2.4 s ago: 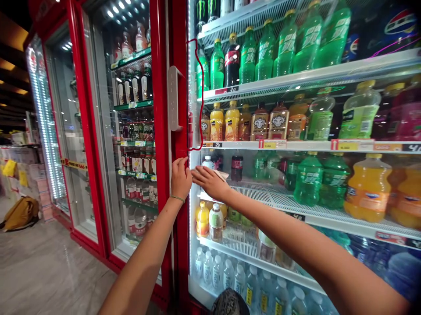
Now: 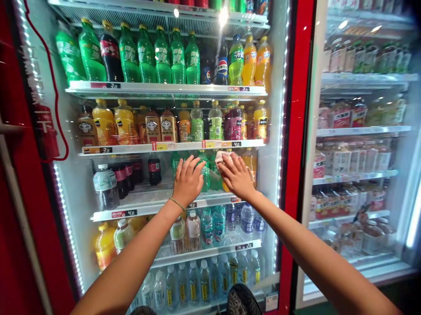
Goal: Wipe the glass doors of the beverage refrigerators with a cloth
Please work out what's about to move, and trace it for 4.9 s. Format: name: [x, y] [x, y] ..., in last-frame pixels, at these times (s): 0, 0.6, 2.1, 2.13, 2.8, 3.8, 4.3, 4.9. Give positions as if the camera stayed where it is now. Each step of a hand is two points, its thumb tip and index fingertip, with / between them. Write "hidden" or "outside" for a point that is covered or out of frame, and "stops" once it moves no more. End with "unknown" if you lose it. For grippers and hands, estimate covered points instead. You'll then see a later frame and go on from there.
white cleaning cloth: [229, 166] [246, 181] [269, 165] [274, 166] [262, 166] [257, 170] [258, 167] [279, 183]
left hand: [200, 175]/[205, 163] [220, 181]/[227, 170] [226, 183]/[231, 170] stops
right hand: [223, 176]/[217, 163] [240, 187]/[233, 176] [257, 168]/[256, 156] [261, 166]/[262, 153] [255, 168]/[256, 155] [249, 173]/[247, 161] [250, 173]/[249, 161] [265, 181]/[271, 168]

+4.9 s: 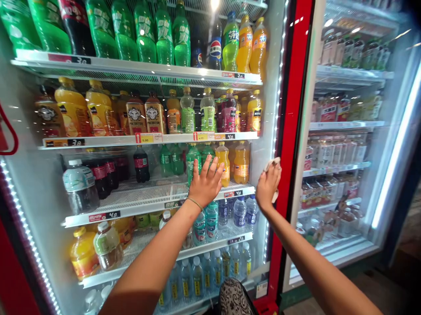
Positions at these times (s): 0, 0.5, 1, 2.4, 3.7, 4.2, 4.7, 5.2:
white cleaning cloth: [273, 177] [261, 182] [256, 173] [246, 127] [25, 77] [122, 83] [206, 79] [272, 98]
left hand: [219, 180]/[224, 165] [219, 180]/[225, 165] [220, 179]/[224, 165] [162, 161]/[166, 144] outside [26, 124]/[29, 102] [122, 91]/[119, 68] [130, 100]/[130, 80]
right hand: [258, 175]/[265, 161] [252, 181]/[255, 167] [250, 174]/[251, 159] [233, 125]/[237, 112] outside [97, 98]/[70, 79] [191, 86]/[184, 67] [257, 89]/[264, 77]

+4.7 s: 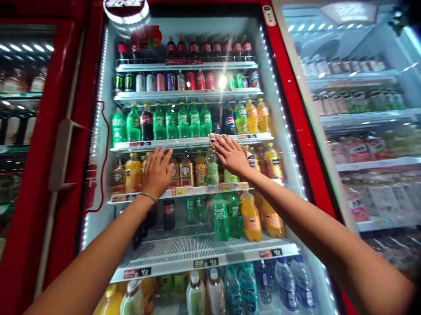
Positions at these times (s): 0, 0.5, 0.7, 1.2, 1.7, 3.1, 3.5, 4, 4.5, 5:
white cleaning cloth: [227, 148] [286, 154] [233, 154] [119, 181] [176, 171] [243, 147] [225, 141] [239, 161] [248, 157] [230, 160]
left hand: [172, 165]/[171, 151] [175, 169]/[176, 155] [155, 170]/[157, 157] [63, 195]/[71, 178] [135, 187]/[138, 172] [187, 163]/[191, 150] [191, 154]/[191, 140] [190, 156]/[190, 142] unknown
right hand: [216, 153]/[210, 142] [270, 148]/[274, 138] [218, 155]/[219, 143] [100, 190]/[91, 178] [163, 181]/[153, 170] [229, 151]/[228, 138] [213, 138]/[211, 125] [220, 165]/[216, 151] [232, 160]/[230, 146] [214, 159]/[211, 146]

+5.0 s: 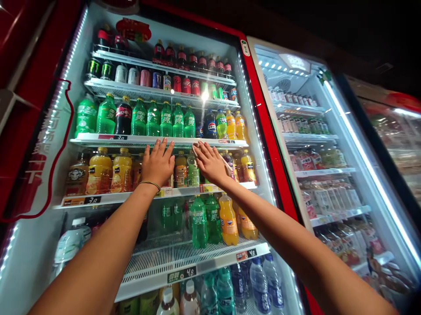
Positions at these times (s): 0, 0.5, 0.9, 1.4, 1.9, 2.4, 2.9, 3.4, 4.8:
white cleaning cloth: [213, 159] [231, 154] [266, 156] [220, 145] [205, 143] [262, 156] [216, 164] [211, 162] [247, 163]
left hand: [173, 155]/[174, 142] [173, 156]/[174, 141] [173, 155]/[174, 141] [173, 155]/[174, 142] [174, 156]/[174, 142] [174, 156]/[175, 140] [170, 163]/[172, 149] [163, 165]/[162, 150] [163, 165]/[162, 150]
right hand: [198, 157]/[195, 144] [222, 150]/[223, 140] [255, 149]/[259, 142] [206, 142]/[210, 132] [192, 141]/[192, 129] [252, 151]/[254, 141] [202, 162]/[203, 148] [198, 164]/[195, 151] [233, 158]/[235, 147]

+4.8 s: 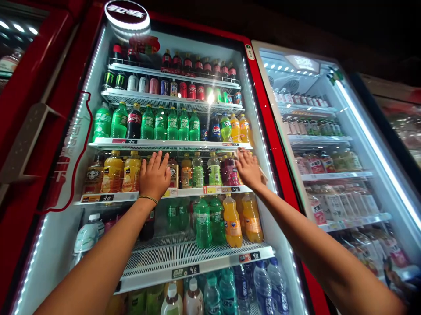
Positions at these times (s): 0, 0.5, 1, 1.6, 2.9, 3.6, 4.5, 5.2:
white cleaning cloth: [250, 166] [232, 161] [205, 160] [263, 180] [269, 169] [205, 158] [214, 178] [268, 173]
right hand: [236, 162]/[237, 151] [218, 157]/[222, 146] [189, 160]/[186, 147] [253, 172]/[258, 164] [260, 162]/[266, 156] [190, 159]/[187, 146] [196, 179]/[198, 165] [255, 167]/[258, 157]

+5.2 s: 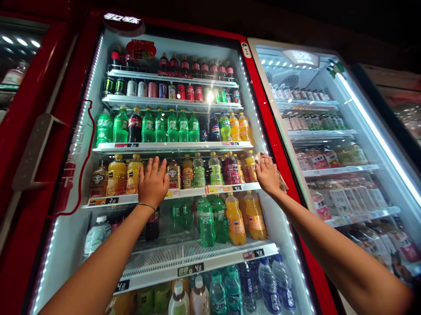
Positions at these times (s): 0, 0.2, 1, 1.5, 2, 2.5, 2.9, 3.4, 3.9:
white cleaning cloth: [268, 171] [267, 169] [147, 159] [105, 193] [174, 176] [253, 169] [278, 185] [223, 194] [130, 206]
left hand: [167, 174]/[166, 160] [167, 174]/[166, 160] [81, 185]/[85, 169] [50, 190]/[57, 172] [126, 186]/[130, 171] [192, 183]/[193, 170] [193, 185]/[195, 170] [154, 197]/[157, 180] [58, 222]/[68, 198]
right hand: [255, 165]/[258, 155] [254, 161]/[260, 154] [124, 160]/[124, 145] [70, 204]/[63, 190] [160, 181]/[153, 168] [240, 169]/[239, 157] [264, 179]/[266, 167] [207, 193]/[208, 177] [102, 216]/[96, 198]

